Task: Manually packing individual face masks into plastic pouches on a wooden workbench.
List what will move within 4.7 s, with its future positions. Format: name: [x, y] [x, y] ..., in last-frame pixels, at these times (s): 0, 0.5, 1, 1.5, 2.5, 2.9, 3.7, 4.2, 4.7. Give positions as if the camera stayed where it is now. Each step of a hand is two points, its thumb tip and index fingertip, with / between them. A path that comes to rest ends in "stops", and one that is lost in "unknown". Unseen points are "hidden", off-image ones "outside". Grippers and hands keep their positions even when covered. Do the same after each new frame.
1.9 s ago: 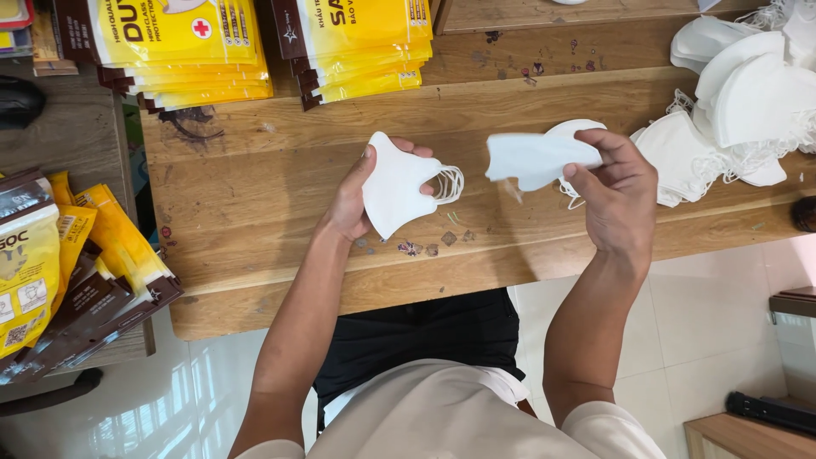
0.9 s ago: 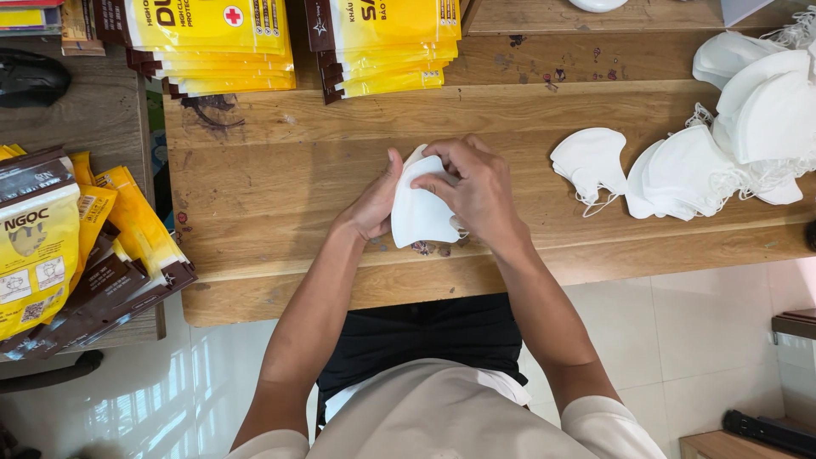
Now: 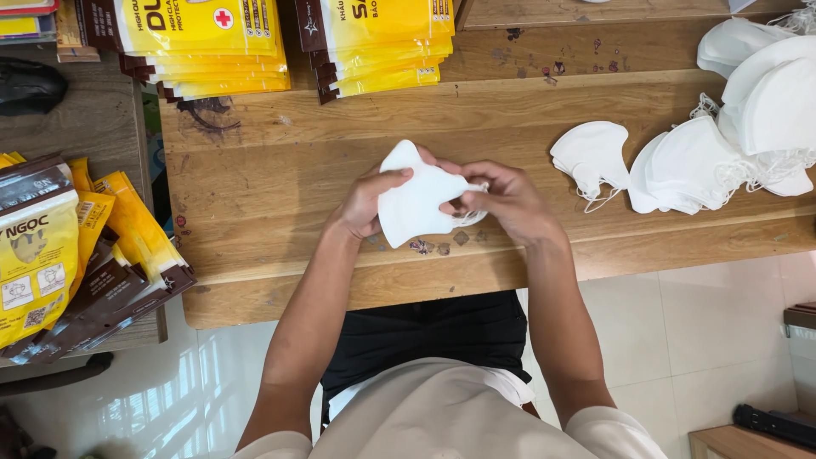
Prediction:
stack of white face masks: [418, 196] [429, 191] [438, 174] [441, 183] [482, 192] [450, 197] [412, 174] stops
left hand: [421, 170]/[435, 153] [433, 213]/[442, 168] [441, 199]/[442, 157] [451, 194]/[461, 161] [475, 208]/[504, 170] [459, 209]/[488, 163] [400, 185]/[425, 139] [409, 170]/[432, 133] [409, 168]/[430, 133]
right hand: [461, 198]/[456, 168] [483, 182]/[483, 165] [480, 176]/[485, 156] [474, 183]/[473, 169] [507, 168]/[515, 136] [500, 187]/[490, 166] [485, 176]/[482, 159] [587, 157]/[615, 153] [592, 157]/[629, 142]

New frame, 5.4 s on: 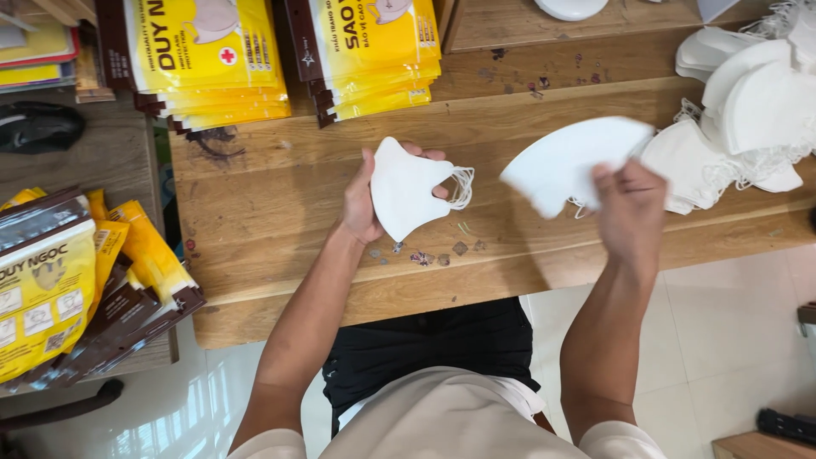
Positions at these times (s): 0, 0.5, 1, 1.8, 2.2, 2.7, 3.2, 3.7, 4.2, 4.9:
stack of white face masks: [405, 189] [401, 191] [408, 200] [419, 202] [403, 193] [401, 183] [406, 185] [397, 193] [401, 193] [408, 198]
white folded face mask: [571, 163] [412, 201] [412, 205] [419, 201] hidden hidden hidden hidden hidden hidden
white folded face mask: hidden [580, 163] [580, 163] [580, 163] [580, 163] [582, 159] [586, 153] [442, 199] [403, 205] [404, 199]
left hand: [366, 149]/[420, 152] [370, 150]/[439, 154] [381, 155]/[443, 167] [421, 190]/[436, 163] [393, 189]/[416, 158] [396, 183]/[413, 148] [399, 187]/[415, 152] [379, 149]/[425, 155] [371, 144]/[431, 158] [402, 198]/[421, 168]
right hand: [592, 165]/[591, 189] [419, 194]/[448, 199] [417, 192]/[439, 197] [458, 212]/[467, 211] [467, 190]/[468, 188] [587, 173]/[611, 166] [600, 167]/[622, 164] [469, 181]/[475, 196] [428, 181]/[431, 197] [442, 185]/[445, 187]

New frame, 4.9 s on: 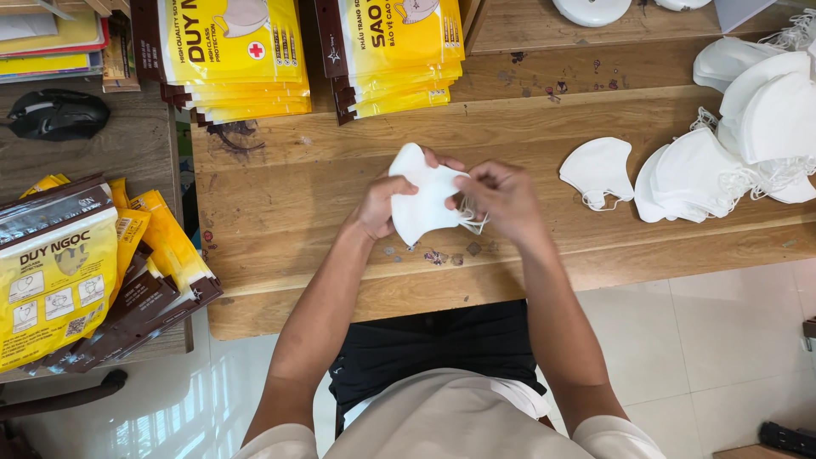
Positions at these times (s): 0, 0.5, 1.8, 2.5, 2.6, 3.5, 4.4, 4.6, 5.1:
white folded face mask: [597, 168] [597, 168] [602, 162] [563, 178] [543, 191] [426, 203] [419, 188] hidden hidden
left hand: [420, 195]/[439, 166] [408, 172]/[427, 149] [424, 187]/[440, 158] [420, 175]/[439, 155] [420, 167]/[441, 155] [413, 158]/[452, 160] [410, 181]/[432, 150] [416, 186]/[441, 156] [404, 185]/[435, 146]
right hand: [458, 183]/[461, 186] [542, 172]/[541, 161] [631, 174]/[639, 169] [609, 166]/[612, 163] [573, 177]/[576, 168] [449, 177]/[452, 178] [491, 178]/[489, 168] [476, 187]/[488, 141] [483, 178]/[473, 168]

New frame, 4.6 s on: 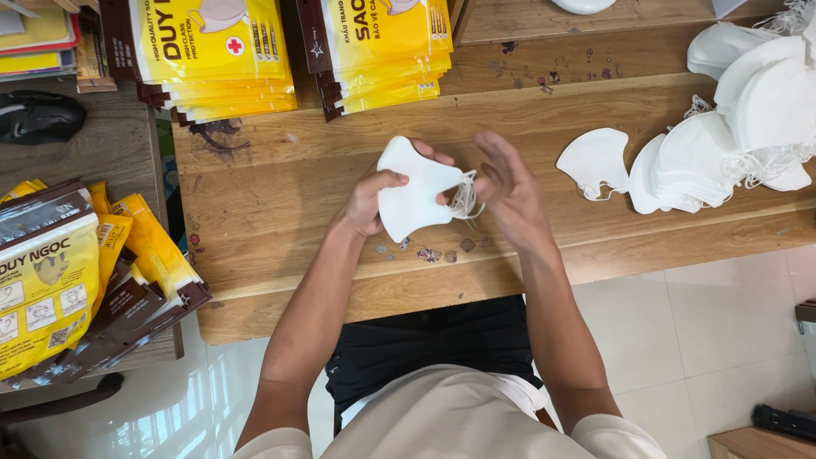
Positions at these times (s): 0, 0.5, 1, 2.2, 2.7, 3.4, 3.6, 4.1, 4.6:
stack of white face masks: [414, 189] [406, 184] [407, 179] [409, 180] [402, 176] [414, 190] [417, 190] [426, 197] [425, 191]
white folded face mask: [594, 158] [594, 158] [590, 155] [611, 146] [393, 207] [410, 203] [425, 203] hidden hidden
left hand: [406, 183]/[431, 151] [394, 182]/[424, 141] [399, 182]/[425, 141] [401, 173]/[424, 136] [372, 141]/[428, 120] [394, 148]/[436, 145] [426, 165]/[434, 143] [445, 173]/[461, 147] [426, 195]/[456, 141]
right hand: [467, 183]/[480, 134] [475, 172]/[465, 163] [586, 150]/[605, 140] [602, 146]/[606, 145] [428, 173]/[437, 171] [428, 169]/[440, 173] [431, 163]/[440, 171] [452, 188]/[465, 138] [488, 197]/[475, 157]

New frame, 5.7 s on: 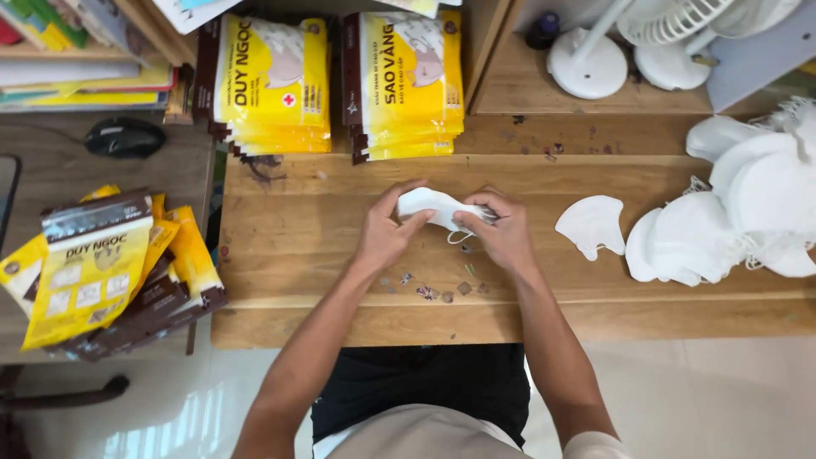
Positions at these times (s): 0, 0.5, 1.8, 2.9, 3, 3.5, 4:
stack of white face masks: [436, 207] [447, 213] [464, 204] [483, 192] [489, 199] [491, 209] [477, 227]
yellow Duy Ngoc plastic pouch: [92, 270] [92, 270] [92, 270] [353, 229] [365, 234] [372, 242] [374, 245]
left hand: [435, 218]/[430, 187] [444, 223]/[445, 200] [362, 227]/[347, 196] [374, 268]/[376, 273] [393, 281]/[385, 281] [419, 267]/[414, 257] [409, 266]/[416, 260]
right hand: [450, 218]/[461, 211] [448, 218]/[452, 213] [482, 203]/[485, 195] [498, 190]/[499, 186] [507, 195]/[506, 192] [511, 206]/[510, 194] [491, 222]/[491, 214]

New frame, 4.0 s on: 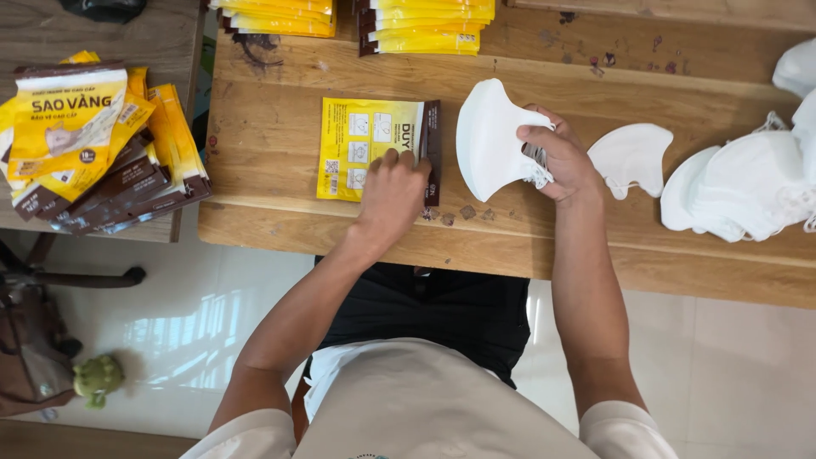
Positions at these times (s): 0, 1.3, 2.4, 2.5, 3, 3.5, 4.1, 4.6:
stack of white face masks: [497, 139] [469, 183] [440, 184] [436, 184] [432, 191] [430, 177] stops
yellow Duy Ngoc plastic pouch: [379, 150] [401, 109] [391, 110] [393, 102] [392, 97] [366, 95] [371, 97] [373, 98]
left hand: [414, 178]/[423, 173] [419, 157]/[425, 147] [394, 129]/[354, 118] [406, 136]/[386, 122] [426, 163]/[405, 139] [412, 155]/[381, 125] [416, 164]/[386, 136] [415, 163]/[391, 135]
right hand: [515, 134]/[516, 124] [472, 167]/[476, 156] [442, 166]/[448, 152] [439, 168]/[446, 153] [428, 166]/[437, 154] [440, 147]/[449, 140] [426, 141]/[439, 136] [423, 133]/[434, 131]

